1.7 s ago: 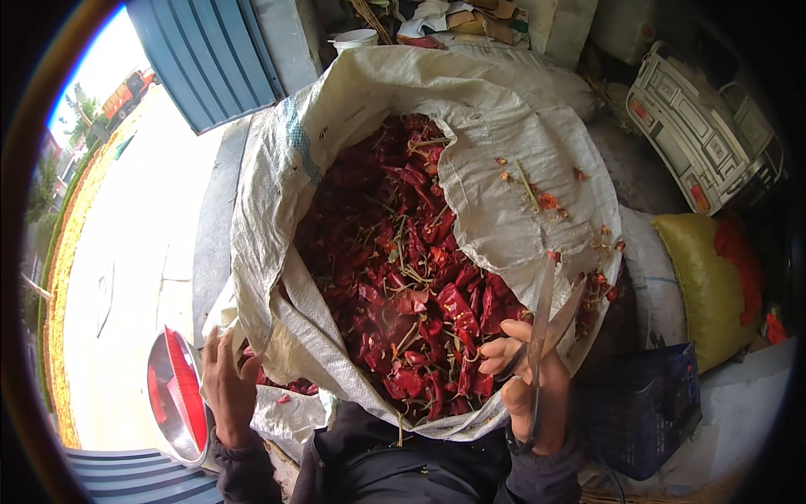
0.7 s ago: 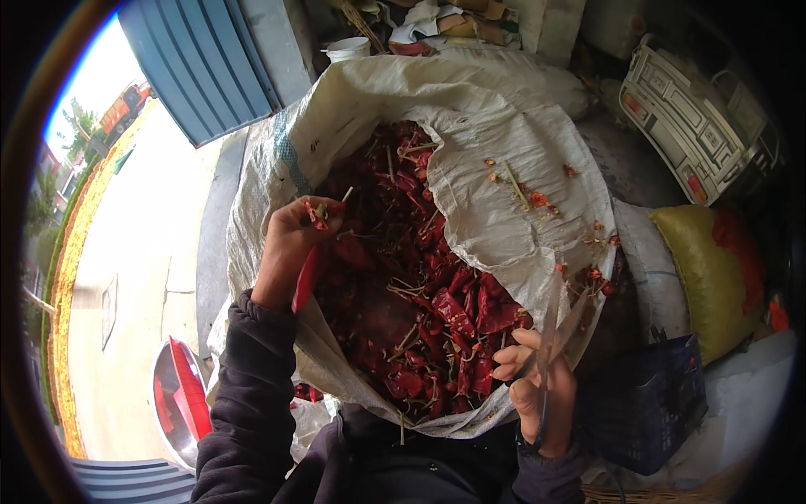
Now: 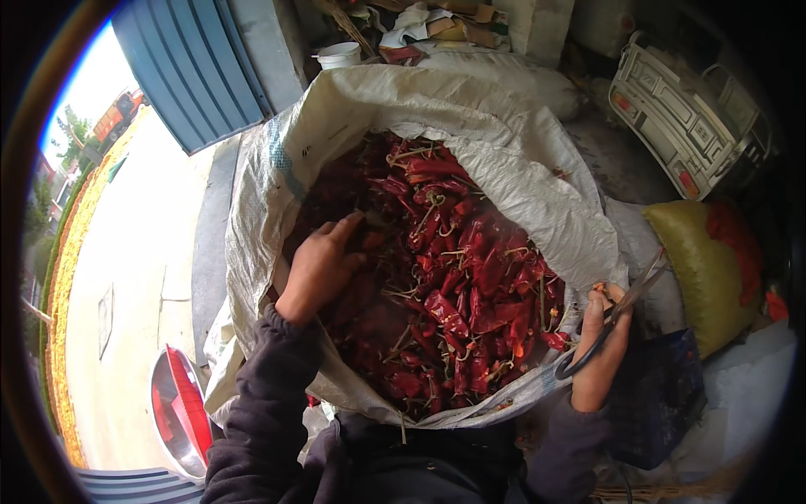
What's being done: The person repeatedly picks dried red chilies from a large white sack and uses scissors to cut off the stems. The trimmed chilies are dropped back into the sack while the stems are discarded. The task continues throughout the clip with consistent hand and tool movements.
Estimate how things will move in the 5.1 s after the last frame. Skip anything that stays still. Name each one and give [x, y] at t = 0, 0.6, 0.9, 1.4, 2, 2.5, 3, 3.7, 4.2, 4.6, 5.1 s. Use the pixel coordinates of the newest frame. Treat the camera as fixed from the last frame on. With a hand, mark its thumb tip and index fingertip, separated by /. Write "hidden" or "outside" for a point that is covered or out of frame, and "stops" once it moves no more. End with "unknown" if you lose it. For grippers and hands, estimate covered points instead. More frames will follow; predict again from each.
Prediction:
large metal scissors: [613, 315] [577, 342] [603, 358] [522, 387] [476, 381] [462, 381] [491, 392] [547, 351] [530, 346] [518, 355] [508, 356]
large dried red chili: hidden hidden [371, 239] [358, 238] [363, 247] [436, 262] [511, 274] [494, 244] [487, 267] [481, 280] [485, 292]
left hand: [358, 254]/[357, 216] [440, 322]/[444, 313] [391, 261]/[390, 246] [357, 234]/[358, 226] [330, 226]/[331, 222] [420, 206]/[422, 199] [498, 270]/[482, 237] [490, 256]/[490, 246] [475, 279]/[481, 265] [497, 289]/[491, 270] [487, 277]/[495, 276]
right hand: [591, 303]/[609, 287] [536, 387]/[549, 314] [578, 381]/[583, 322] [476, 430]/[495, 364] [437, 425]/[458, 376] [429, 418]/[450, 377] [453, 423]/[471, 369] [511, 363]/[555, 337] [494, 363]/[522, 347] [487, 358]/[517, 351] [493, 375]/[479, 367]

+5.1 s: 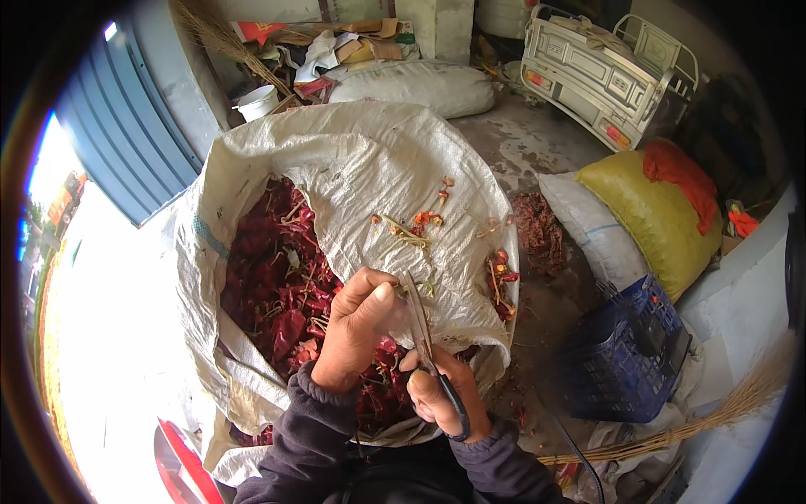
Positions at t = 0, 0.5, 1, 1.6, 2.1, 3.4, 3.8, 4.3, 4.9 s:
large metal scissors: [427, 357] [422, 357] [619, 294] [545, 317] [497, 323] [594, 325] [494, 318] [445, 340] [496, 315]
large dried red chili: [388, 302] [391, 305] [358, 345] hidden hidden hidden hidden hidden hidden
small dried red chili: hidden hidden hidden hidden [284, 313] [334, 316] [329, 299] [385, 282] [362, 290]
left hand: [385, 289]/[396, 285] [376, 289]/[387, 283] [345, 322]/[354, 324] [304, 326]/[295, 319] [292, 328]/[283, 316] [351, 322]/[349, 307] [337, 305]/[340, 290] [398, 293]/[398, 275] [365, 293]/[372, 274]
right hand: [411, 378]/[406, 373] [451, 385]/[391, 381] [661, 307]/[604, 275] [606, 311]/[543, 277] [518, 337]/[463, 317] [608, 357]/[516, 326] [470, 375]/[472, 301] [409, 360]/[449, 339] [484, 366]/[467, 295]

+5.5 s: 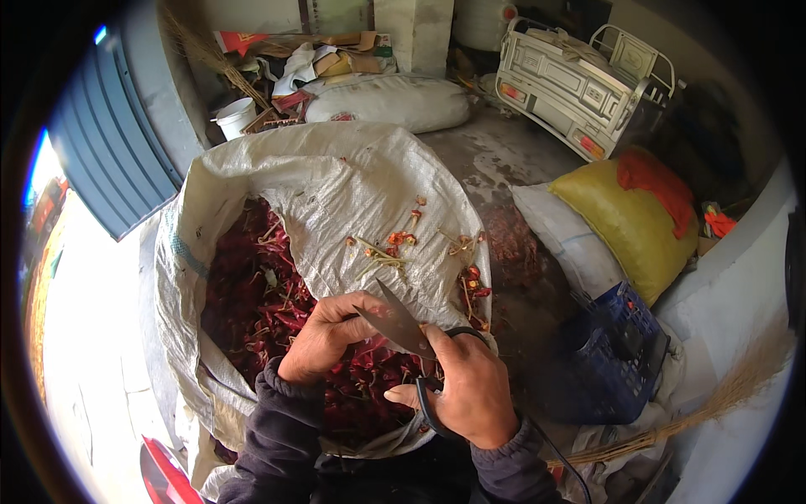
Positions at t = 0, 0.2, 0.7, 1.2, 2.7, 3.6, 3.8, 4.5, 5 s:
large metal scissors: [422, 345] [424, 347] [462, 347] [438, 351] [427, 371] [371, 378] [378, 379] [363, 376] [417, 337]
small dried red chili: [375, 312] [378, 314] [382, 334] hidden hidden hidden hidden hidden hidden
left hand: [379, 320]/[388, 317] [381, 323]/[390, 321] [395, 347]/[395, 335] [251, 295]/[250, 285] [317, 337]/[312, 315] [311, 335]/[308, 315] [317, 333]/[317, 319] [317, 327]/[311, 312] [326, 334]/[327, 329]
right hand: [393, 393]/[427, 326] [395, 391]/[428, 330] [431, 374]/[442, 355] [406, 381]/[435, 340] [382, 412]/[409, 341] [365, 411]/[385, 367] [371, 415]/[391, 369] [338, 408]/[359, 367] [371, 360]/[401, 330]

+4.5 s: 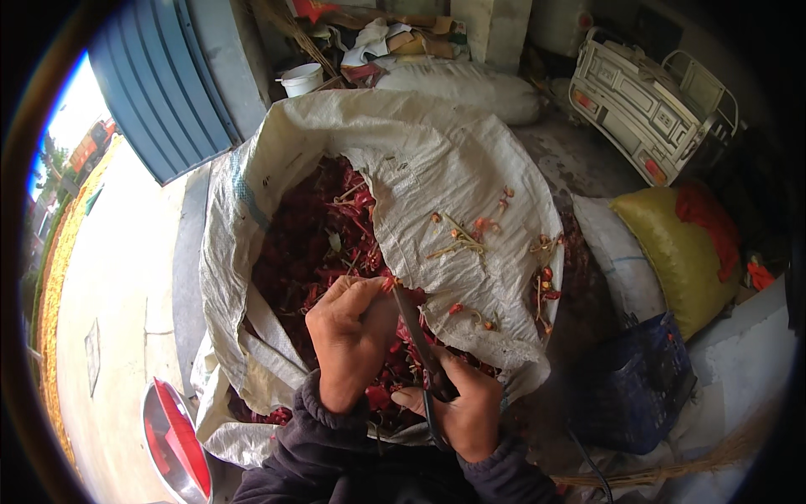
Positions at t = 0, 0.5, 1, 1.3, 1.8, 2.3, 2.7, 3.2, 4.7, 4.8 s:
large metal scissors: [428, 359] [492, 328] [469, 331] [479, 334] [485, 331] [451, 354] [453, 359] [501, 357] [428, 369] [429, 367]
small dried red chili: [385, 289] [390, 305] [419, 337] [429, 338] [428, 333] [407, 310] [414, 316] hidden hidden hidden
left hand: [389, 300]/[387, 283] [396, 308]/[397, 303] [419, 345]/[425, 323] [421, 334]/[422, 329] [423, 333]/[427, 326] [418, 315]/[418, 309] [432, 326]/[427, 318] [319, 247]/[318, 242] [394, 338]/[395, 313] [397, 341]/[396, 320]
right hand: [397, 389]/[424, 349] [441, 344]/[475, 318] [427, 348]/[451, 323] [435, 341]/[463, 315] [437, 338]/[464, 318] [410, 403]/[440, 341] [415, 393]/[445, 351] [479, 383]/[476, 357] [402, 405]/[417, 369] [418, 408]/[415, 379]

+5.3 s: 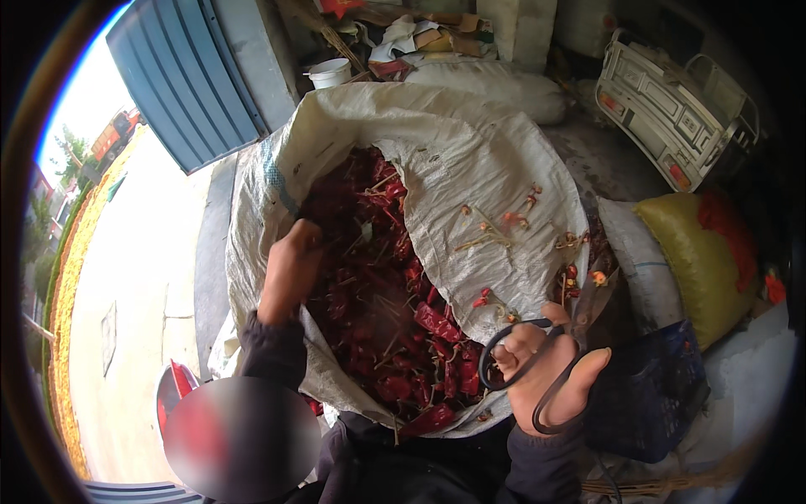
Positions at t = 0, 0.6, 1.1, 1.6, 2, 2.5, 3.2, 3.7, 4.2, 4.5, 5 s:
large metal scissors: [573, 334] [599, 342] [499, 343] [455, 352] [464, 357] [569, 338] [571, 342] [584, 344] [564, 355] [529, 346] [468, 367]
dark dried red chili: hidden hidden [380, 268] [399, 278] [427, 297] [374, 314] hidden hidden hidden hidden hidden
plump glossy red chili: hidden hidden hidden hidden hidden hidden hidden hidden [348, 279] [344, 288] [422, 328]
left hand: [320, 250]/[317, 237] [333, 242]/[334, 242] [394, 279]/[391, 261] [409, 288]/[394, 249] [432, 318]/[430, 284] [394, 317]/[397, 307] [297, 309]/[294, 293] [347, 273]/[346, 266] [334, 290]/[326, 291] [325, 309]/[325, 301] [415, 348]/[411, 324]
right hand: [614, 355]/[550, 305] [612, 377]/[568, 313] [457, 353]/[476, 315] [412, 395]/[464, 340] [430, 375]/[457, 358] [604, 364]/[530, 332] [567, 402]/[529, 328] [634, 372]/[555, 312] [548, 417]/[529, 329] [479, 404]/[501, 327] [432, 390]/[464, 372]

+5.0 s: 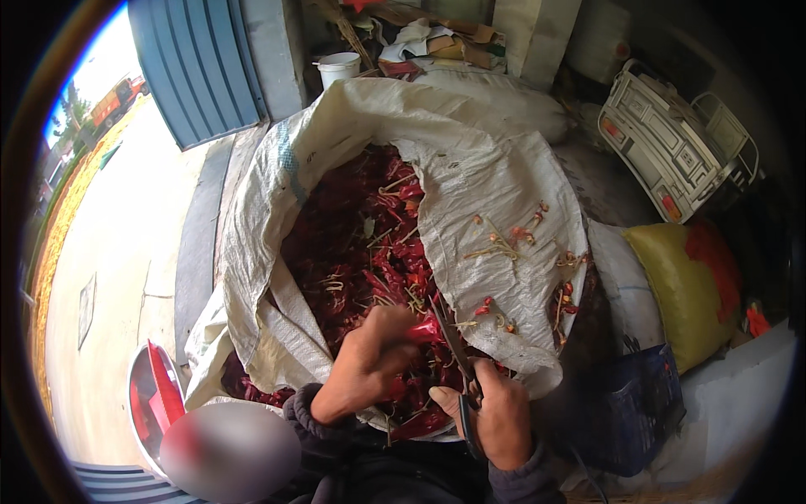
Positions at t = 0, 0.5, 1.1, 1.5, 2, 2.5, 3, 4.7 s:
large metal scissors: [466, 372] [463, 386] [629, 364] [601, 353] [449, 365] [464, 343] [521, 337] [521, 313]
plump glossy red chili: [423, 330] [431, 349] [365, 288] [295, 234] [315, 275] [394, 284] [476, 275] [483, 247]
short dried red chili: hidden hidden hidden hidden [351, 276] [432, 292] [505, 288] [507, 256]
left hand: [414, 350]/[412, 325] [444, 369]/[436, 344] [366, 302]/[360, 298] [300, 243]/[299, 229] [342, 274]/[347, 259] [425, 295]/[431, 280] [502, 290]/[506, 280] [502, 256]/[510, 251]
right hand: [430, 393]/[461, 377] [474, 420]/[436, 404] [662, 375]/[616, 340] [639, 386]/[578, 315] [412, 399]/[445, 356] [431, 367]/[478, 327] [487, 351]/[532, 331] [514, 328]/[537, 304]

